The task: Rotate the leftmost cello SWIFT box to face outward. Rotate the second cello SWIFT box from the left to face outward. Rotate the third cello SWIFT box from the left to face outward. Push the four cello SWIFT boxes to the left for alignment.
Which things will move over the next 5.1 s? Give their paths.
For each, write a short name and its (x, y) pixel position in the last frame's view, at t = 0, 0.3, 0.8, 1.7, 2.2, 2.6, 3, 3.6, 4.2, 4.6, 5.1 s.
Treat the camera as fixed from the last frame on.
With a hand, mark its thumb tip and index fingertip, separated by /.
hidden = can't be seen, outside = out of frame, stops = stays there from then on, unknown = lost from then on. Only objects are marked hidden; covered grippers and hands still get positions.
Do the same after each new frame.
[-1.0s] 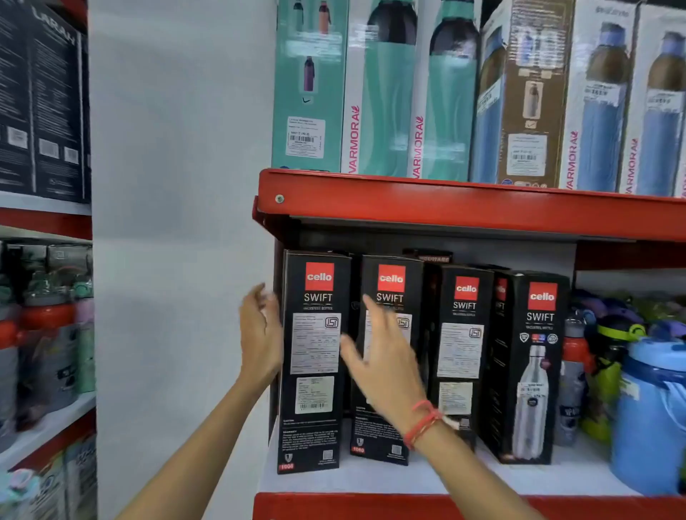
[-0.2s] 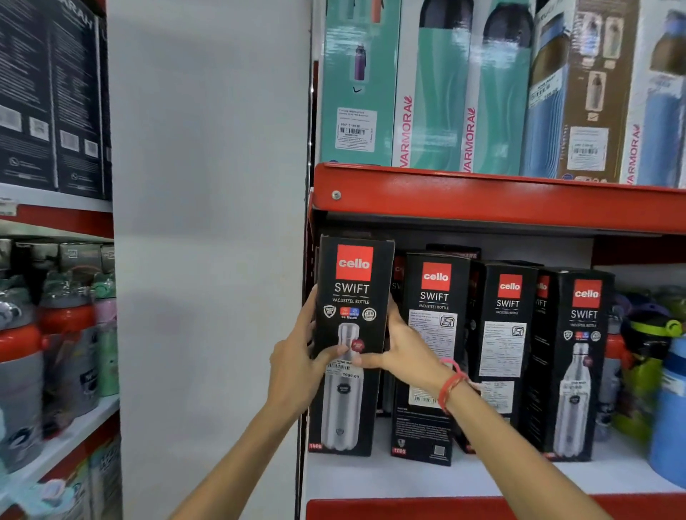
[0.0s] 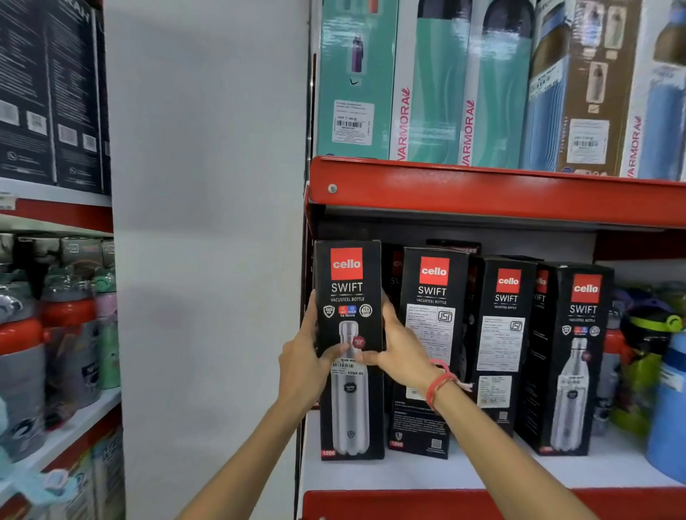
black cello SWIFT bottle box: (349, 350) (358, 354) (364, 355) (353, 352) stops
black cello SWIFT bottle box: (428, 351) (428, 351) (427, 350) (475, 363) (438, 342) stops
black cello SWIFT bottle box: (501, 348) (501, 348) (501, 348) (501, 348) (501, 348) (501, 348) (515, 352) (559, 363) (506, 336) (506, 349) (507, 349)
left hand: (347, 342)/(314, 289) (351, 351)/(322, 298) (375, 345)/(346, 307) (488, 367)/(450, 335) (447, 343)/(408, 309) (427, 355)/(401, 321) (472, 351)/(450, 321) (585, 388)/(538, 322) (525, 344)/(475, 302) (508, 349)/(474, 308) (351, 381)/(329, 357)
right hand: (351, 352)/(381, 284) (384, 326)/(408, 294) (411, 350)/(452, 311) (511, 360)/(492, 308) (458, 322)/(453, 292) (493, 329)/(518, 303) (486, 355)/(557, 316) (599, 385)/(597, 296) (518, 318)/(521, 290) (523, 322)/(528, 293) (411, 396)/(407, 364)

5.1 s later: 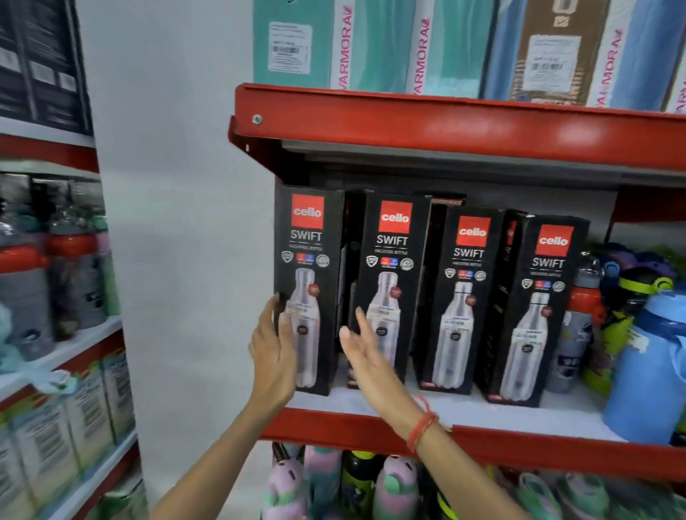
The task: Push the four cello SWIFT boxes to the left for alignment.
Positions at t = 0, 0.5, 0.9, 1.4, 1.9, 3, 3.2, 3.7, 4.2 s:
black cello SWIFT bottle box: (388, 289) (388, 289) (388, 289) (390, 295) (394, 303) stops
left hand: (285, 312)/(279, 293) (242, 343)/(265, 309) (261, 352)/(267, 319) (376, 338)/(354, 332) (346, 374)/(350, 360) (464, 345)/(439, 340) (458, 362)/(432, 357) (472, 389)/(445, 367) (545, 355)/(504, 344)
right hand: (339, 330)/(352, 305) (324, 352)/(343, 321) (337, 351)/(348, 324) (409, 340)/(413, 334) (422, 378)/(420, 358) (468, 362)/(485, 347) (485, 386)/(487, 363) (506, 402)/(496, 375) (555, 348)/(567, 334)

